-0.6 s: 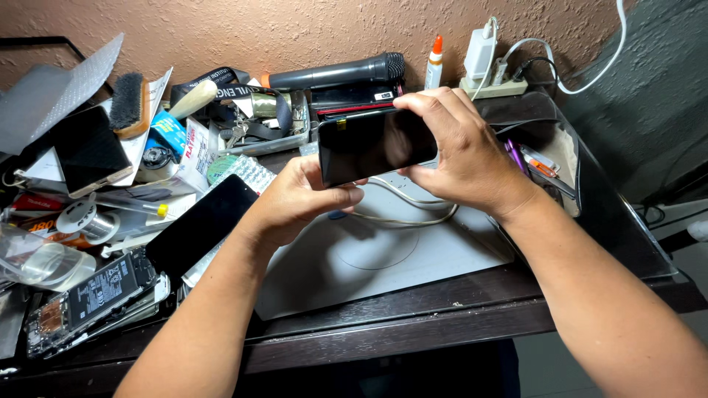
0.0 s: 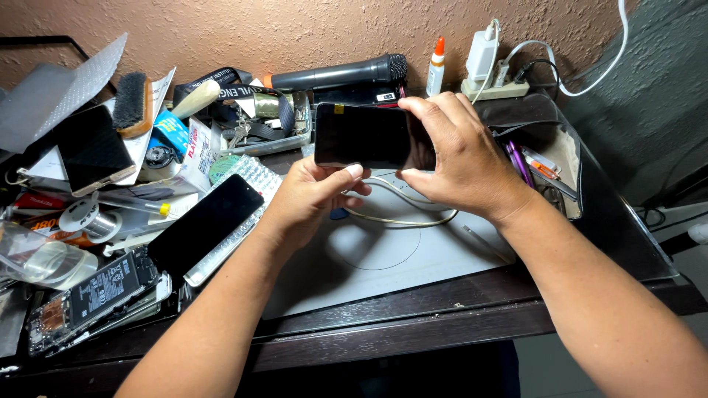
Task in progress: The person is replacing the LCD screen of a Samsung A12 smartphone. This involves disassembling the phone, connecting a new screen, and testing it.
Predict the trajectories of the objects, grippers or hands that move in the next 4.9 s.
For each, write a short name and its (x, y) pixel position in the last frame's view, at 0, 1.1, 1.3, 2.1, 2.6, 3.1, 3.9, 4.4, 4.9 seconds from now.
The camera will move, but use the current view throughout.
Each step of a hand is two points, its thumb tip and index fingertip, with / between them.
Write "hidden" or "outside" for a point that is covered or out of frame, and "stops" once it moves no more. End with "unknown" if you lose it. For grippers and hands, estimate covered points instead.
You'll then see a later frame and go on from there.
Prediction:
smartphone with black screen and exposed back: (374, 137) (360, 144) (359, 146) (355, 146) (345, 142) (331, 129) stops
left hand: (360, 173)/(363, 171) (373, 170)/(371, 163) (367, 166)/(364, 159) (362, 159)/(358, 150) (336, 141)/(359, 147) (319, 138)/(342, 138) stops
right hand: (407, 166)/(399, 104) (382, 176)/(383, 108) (385, 166)/(383, 113) (394, 147)/(384, 142) (382, 167)/(376, 150) (412, 135)/(403, 116) (417, 126)/(407, 129) (414, 129)/(406, 131) (412, 132)/(405, 134)

